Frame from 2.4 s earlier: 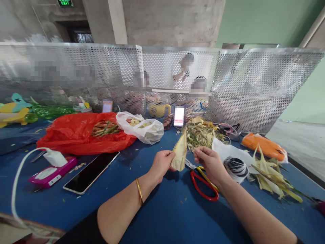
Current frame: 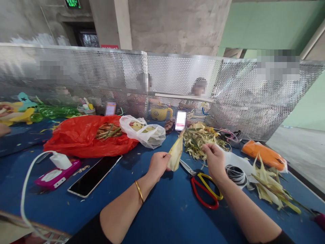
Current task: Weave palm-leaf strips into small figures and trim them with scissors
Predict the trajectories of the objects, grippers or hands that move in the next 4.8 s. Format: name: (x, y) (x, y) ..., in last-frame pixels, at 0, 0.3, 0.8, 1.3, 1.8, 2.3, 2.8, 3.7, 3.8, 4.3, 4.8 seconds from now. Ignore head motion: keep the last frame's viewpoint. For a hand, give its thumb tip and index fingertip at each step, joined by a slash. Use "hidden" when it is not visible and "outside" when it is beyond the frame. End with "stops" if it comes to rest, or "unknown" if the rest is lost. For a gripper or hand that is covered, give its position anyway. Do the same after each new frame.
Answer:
pale tapered leaf: (176, 154) (174, 153) (180, 155) (188, 160) (191, 158) (173, 154) (174, 158) (178, 154) (182, 156) (182, 160) (182, 160)
left hand: (170, 155)/(174, 158) (170, 155)/(172, 157) (176, 157)/(180, 159) (175, 157)/(176, 162) (186, 144)/(186, 151) (176, 155)/(174, 157) (176, 154)/(173, 155) (176, 153)/(173, 157) (180, 156)/(176, 161) (179, 158)/(175, 162) (183, 159)/(179, 162)
right hand: (204, 145)/(203, 149) (203, 147)/(201, 140) (185, 155)/(187, 158) (186, 157)/(190, 162) (190, 156)/(196, 163) (174, 168)/(176, 170) (177, 165)/(180, 171) (182, 160)/(183, 159) (183, 157)/(182, 156) (184, 161)/(185, 161) (184, 163)/(185, 163)

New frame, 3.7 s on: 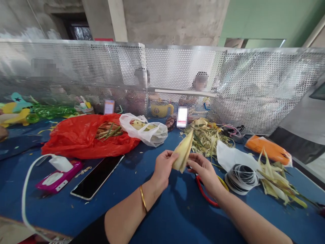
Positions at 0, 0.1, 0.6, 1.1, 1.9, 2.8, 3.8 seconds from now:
red and yellow scissors: (204, 191) (204, 191) (204, 191) (204, 191) (201, 176) (207, 162) (220, 157)
pale tapered leaf: (183, 152) (187, 155) (187, 159) (187, 159) hidden (171, 145) (179, 148)
left hand: (181, 152)/(177, 156) (185, 155)/(181, 160) (183, 157)/(179, 161) (188, 159)/(183, 160) unknown
right hand: (187, 159)/(188, 158) (189, 156)/(187, 154) (189, 160)/(189, 160) (189, 162)/(190, 162) (213, 186)/(205, 175) (213, 148)/(196, 158) (217, 147)/(207, 153)

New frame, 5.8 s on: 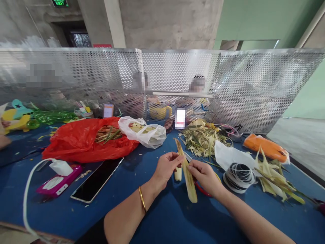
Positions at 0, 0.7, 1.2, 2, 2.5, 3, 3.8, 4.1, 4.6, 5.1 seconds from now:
long brown-tipped leaf strip: (187, 175) (185, 171) (187, 176) (200, 167) (192, 188) (189, 193) (185, 193) stops
left hand: (184, 156)/(182, 160) (185, 158)/(180, 165) (184, 158)/(181, 166) (187, 157)/(187, 162) (192, 165)/(193, 162) (193, 164)/(189, 167) (190, 163)/(188, 171) stops
right hand: (187, 165)/(191, 174) (186, 173)/(187, 168) (190, 171)/(184, 157) (196, 165)/(198, 161) (189, 168)/(188, 164) (187, 167)/(191, 169) (188, 163)/(191, 168) stops

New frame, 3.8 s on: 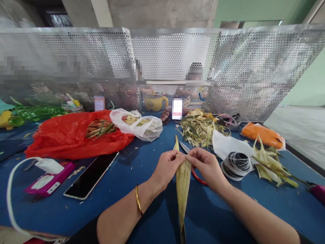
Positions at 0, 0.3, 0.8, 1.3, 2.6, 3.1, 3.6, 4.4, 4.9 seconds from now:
long brown-tipped leaf strip: (183, 186) (184, 185) (185, 184) (184, 184) (183, 184) (171, 174) (175, 173) (188, 186) (180, 164)
left hand: (187, 155)/(186, 163) (188, 157)/(186, 164) (188, 155)/(186, 163) (187, 155)/(186, 163) (188, 154)/(186, 159) (171, 143)/(166, 151) (175, 143)/(172, 150) (191, 156)/(187, 161) (172, 144)/(169, 151)
right hand: (185, 156)/(189, 160) (188, 156)/(191, 162) (188, 154)/(190, 159) (187, 155)/(189, 161) (189, 155)/(192, 160) (231, 198)/(229, 210) (235, 182)/(225, 168) (189, 151)/(193, 158) (230, 164)/(230, 176)

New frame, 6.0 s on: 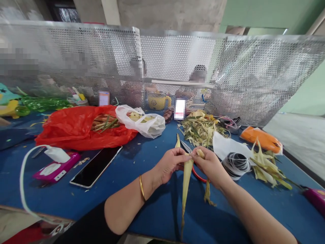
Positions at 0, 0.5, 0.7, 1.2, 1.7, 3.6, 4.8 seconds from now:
long brown-tipped leaf strip: (186, 182) (187, 185) (187, 186) (189, 188) (190, 189) (176, 171) (174, 180)
left hand: (194, 157)/(186, 158) (194, 157)/(190, 160) (193, 157)/(190, 162) (192, 157)/(190, 161) (192, 157)/(190, 161) (179, 142)/(176, 145) (190, 150)/(189, 161)
right hand: (189, 152)/(194, 157) (189, 154)/(192, 157) (188, 157)/(193, 160) (189, 157)/(194, 160) (191, 157)/(193, 161) (271, 207)/(261, 187) (187, 152)/(191, 156)

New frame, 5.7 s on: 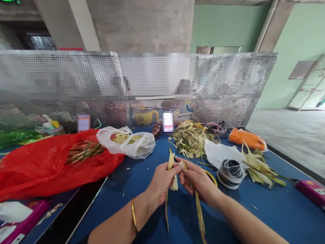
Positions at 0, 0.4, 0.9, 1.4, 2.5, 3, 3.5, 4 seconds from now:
long brown-tipped leaf strip: (168, 186) (187, 192) (185, 194) (181, 199) (187, 204) (174, 208) (182, 179) (188, 158)
left hand: (185, 165)/(182, 173) (182, 165)/(177, 170) (181, 167)/(175, 176) (182, 170)/(178, 177) (187, 175)/(191, 184) (188, 176)/(185, 189) (189, 181)/(188, 190) (172, 162)/(167, 173)
right hand: (180, 169)/(175, 162) (179, 169)/(184, 173) (180, 171)/(182, 171) (176, 175)/(177, 171) (183, 168)/(185, 172) (184, 169)/(184, 166) (187, 165)/(191, 170) (207, 149)/(209, 153)

